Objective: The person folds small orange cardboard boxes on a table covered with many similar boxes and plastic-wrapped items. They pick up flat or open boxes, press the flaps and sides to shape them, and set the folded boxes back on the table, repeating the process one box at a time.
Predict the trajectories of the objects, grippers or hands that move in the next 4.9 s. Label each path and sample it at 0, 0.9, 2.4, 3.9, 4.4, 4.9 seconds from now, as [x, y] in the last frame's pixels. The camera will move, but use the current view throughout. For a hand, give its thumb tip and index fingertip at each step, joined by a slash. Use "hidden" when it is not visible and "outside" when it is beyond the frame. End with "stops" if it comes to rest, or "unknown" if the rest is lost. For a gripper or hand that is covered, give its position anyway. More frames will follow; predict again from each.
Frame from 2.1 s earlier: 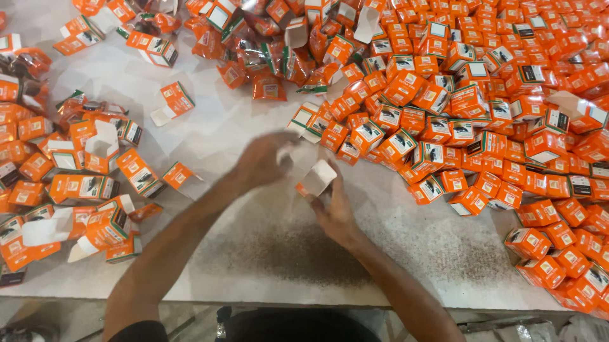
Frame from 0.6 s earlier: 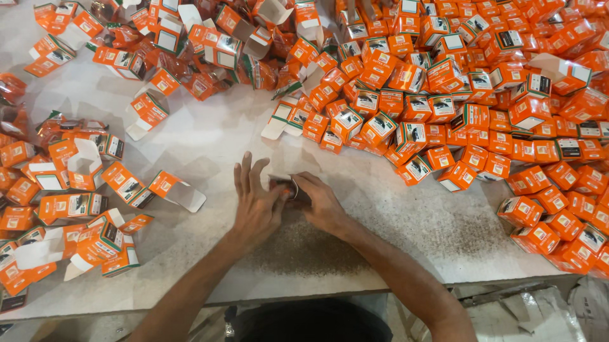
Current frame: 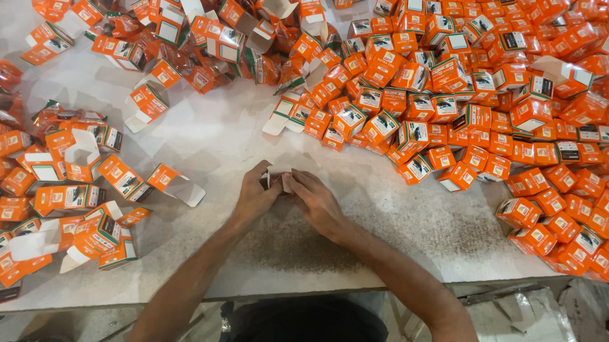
small orange cardboard box: [280, 183] [292, 173] hidden hidden hidden hidden
small orange cardboard box: hidden hidden [315, 120] [296, 148] [283, 146] [278, 143]
left hand: [282, 180]/[279, 178] [289, 188]/[290, 171] [311, 131]/[315, 101] [283, 157]/[285, 143] [284, 146]/[283, 143] [282, 144]/[279, 142]
right hand: [294, 200]/[286, 174] [305, 186]/[306, 151] [316, 133]/[325, 98] [293, 168]/[295, 139] [286, 164]/[296, 130] [291, 159]/[288, 131]

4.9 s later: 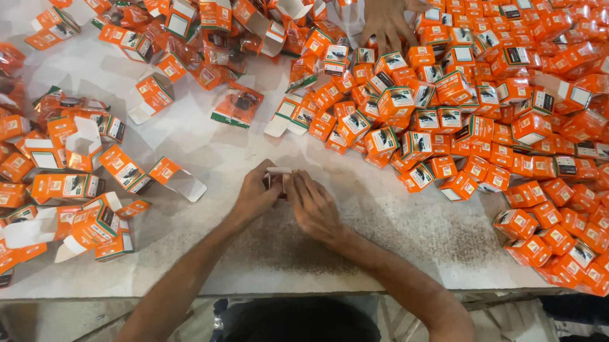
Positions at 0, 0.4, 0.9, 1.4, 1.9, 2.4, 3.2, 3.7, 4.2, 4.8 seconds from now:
small orange cardboard box: [280, 182] [279, 178] [284, 182] [266, 182] [311, 147] stops
small orange cardboard box: [171, 176] [171, 176] [171, 176] [171, 176] [257, 173] [278, 183] [279, 186] [275, 189] [270, 189] [264, 187]
orange plastic-wrapped item: [237, 105] [237, 105] [237, 105] [237, 105] [237, 105] [240, 93] [273, 189] [268, 189] [269, 189] [262, 185]
left hand: [284, 182]/[280, 179] [282, 178]/[283, 175] [277, 196]/[279, 184] [254, 203]/[269, 186] [246, 168]/[245, 154] [247, 96]/[238, 75] [267, 207]/[272, 180] [252, 192]/[244, 164] [251, 189]/[255, 179] [255, 187]/[255, 178]
right hand: [291, 200]/[290, 174] [289, 197]/[287, 173] [288, 198]/[294, 177] [277, 195]/[273, 166] [262, 204]/[268, 160] [275, 193]/[277, 162] [282, 199]/[275, 168] [275, 204]/[276, 174] [278, 204]/[279, 166] [279, 206]/[264, 177]

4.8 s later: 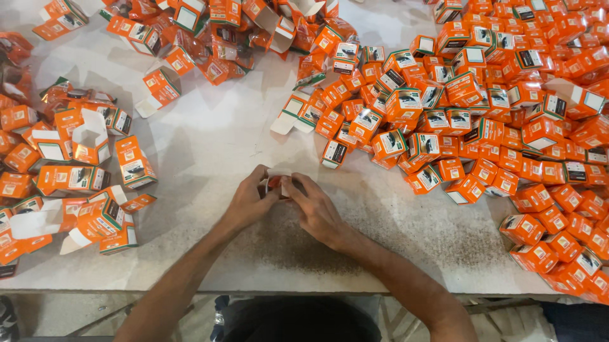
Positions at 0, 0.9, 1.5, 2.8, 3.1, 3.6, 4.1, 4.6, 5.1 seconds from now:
small orange cardboard box: [278, 187] [282, 194] [286, 191] [320, 138] stops
small orange cardboard box: [134, 161] [134, 161] [134, 161] [290, 181] [291, 183] [291, 185] [289, 188] [287, 189] [276, 185]
orange plastic-wrapped item: hidden hidden hidden [244, 77] [252, 155] [266, 183] [280, 188] [281, 188] hidden
left hand: [273, 188]/[273, 179] [279, 204]/[285, 188] [273, 217]/[271, 208] [244, 85]/[243, 62] [261, 165]/[252, 154] [269, 191]/[254, 171] [279, 210]/[275, 201] [283, 187]/[277, 173] [266, 189]/[275, 178]
right hand: [297, 207]/[284, 179] [290, 208]/[298, 188] [289, 208]/[293, 178] [289, 192]/[290, 161] [287, 200]/[295, 172] [287, 204]/[293, 177] [290, 199]/[292, 180] [287, 200]/[292, 175] [288, 201]/[282, 175]

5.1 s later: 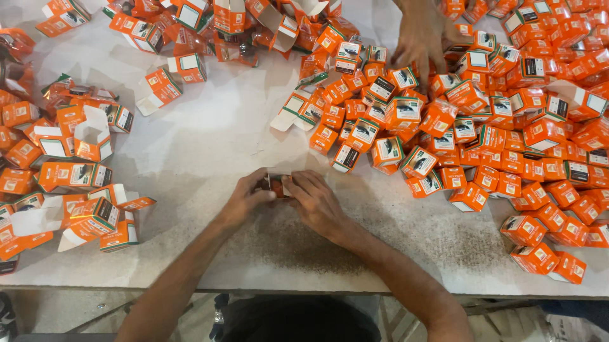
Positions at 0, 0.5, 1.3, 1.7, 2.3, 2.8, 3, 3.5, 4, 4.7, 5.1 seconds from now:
small orange cardboard box: [344, 159] [344, 159] [344, 159] [381, 165] hidden hidden hidden hidden hidden hidden hidden
small orange cardboard box: [278, 186] [286, 189] [293, 185] hidden hidden hidden hidden hidden hidden hidden hidden
small orange cardboard box: hidden hidden hidden hidden hidden hidden hidden hidden hidden [364, 161] [329, 194]
small orange cardboard box: hidden hidden hidden hidden hidden hidden hidden [265, 103] [258, 110] [246, 122] [246, 122]
orange plastic-wrapped item: hidden hidden hidden hidden hidden hidden hidden hidden hidden [316, 134] [294, 133]
heap of closed orange boxes: [469, 114] [469, 114] [469, 114] [518, 125] [543, 94] [529, 84] stops
heap of open orange boxes and packets: [228, 24] [228, 24] [228, 24] [228, 24] [228, 24] outside outside [229, 25] [226, 37] [226, 59] [226, 59]
left hand: [269, 191]/[278, 180] [277, 197]/[284, 181] [292, 205]/[295, 184] [380, 185]/[373, 116] [411, 108]/[419, 60] outside outside [296, 82]/[289, 29] [281, 140]/[283, 101] [313, 153]/[311, 129] [302, 141]/[290, 125]
right hand: [290, 202]/[285, 177] [296, 204]/[295, 185] [297, 215]/[296, 184] [389, 207]/[444, 175] [428, 156]/[513, 136] [333, 157]/[349, 118] [330, 138]/[343, 102] [327, 165]/[351, 118] [302, 99]/[313, 81] [370, 165]/[365, 141] [345, 196]/[335, 171]

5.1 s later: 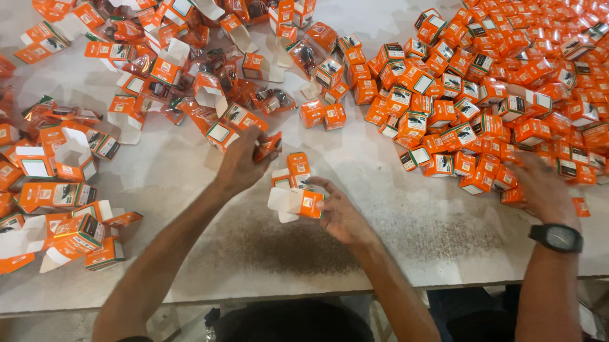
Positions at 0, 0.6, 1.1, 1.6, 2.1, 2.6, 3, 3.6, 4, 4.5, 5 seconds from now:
small orange cardboard box: [304, 203] [278, 221] [285, 225] [279, 221] [275, 223] [280, 228] [283, 225] [392, 148] stops
small orange cardboard box: [223, 137] [223, 137] [223, 137] [223, 137] [223, 137] [223, 137] [223, 137] [223, 137] [302, 199] [302, 209] [300, 217]
orange plastic-wrapped item: [267, 147] [238, 219] [279, 226] [278, 220] [272, 222] hidden hidden hidden hidden hidden hidden
orange plastic-wrapped item: [275, 101] [275, 101] [275, 101] [275, 101] [275, 101] [275, 101] [275, 101] [275, 101] [275, 101] [281, 120] [296, 220]
left hand: [275, 154]/[263, 140] [238, 227]/[217, 230] [277, 240]/[275, 221] [279, 218]/[278, 212] [263, 224]/[279, 213] [273, 240]/[281, 223] [276, 239]/[277, 230] [227, 165]/[214, 154] [274, 135]/[285, 118] [271, 137]/[277, 118] [284, 231]/[294, 214]
right hand: [319, 205]/[309, 181] [273, 240]/[280, 209] [285, 236]/[287, 210] [281, 236]/[293, 209] [281, 236]/[280, 212] [289, 237]/[293, 216] [284, 236]/[296, 216] [305, 210]/[330, 181] [294, 215]/[308, 189] [298, 225]/[308, 197] [302, 229]/[303, 205]

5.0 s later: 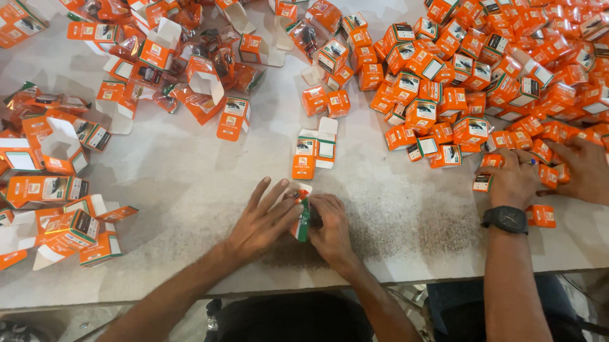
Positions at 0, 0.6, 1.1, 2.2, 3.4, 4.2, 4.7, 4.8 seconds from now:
small orange cardboard box: [304, 211] [299, 210] [293, 205] [298, 212] [391, 154] stops
small orange cardboard box: [233, 119] [233, 119] [233, 119] [233, 119] [290, 186] [306, 217] stops
orange plastic-wrapped item: hidden hidden hidden hidden hidden [248, 177] [289, 213] [291, 209]
left hand: [287, 225]/[299, 208] [299, 215]/[290, 190] [297, 203]/[288, 198] [294, 232]/[300, 210] [271, 184]/[285, 172] [249, 190]/[248, 176] [289, 230]/[294, 212] [291, 228]/[298, 212]
right hand: [307, 223]/[307, 198] [308, 226]/[308, 202] [297, 232]/[309, 197] [303, 227]/[319, 190] [298, 208]/[305, 176] [292, 227]/[298, 198] [298, 226]/[297, 200] [300, 225]/[299, 200]

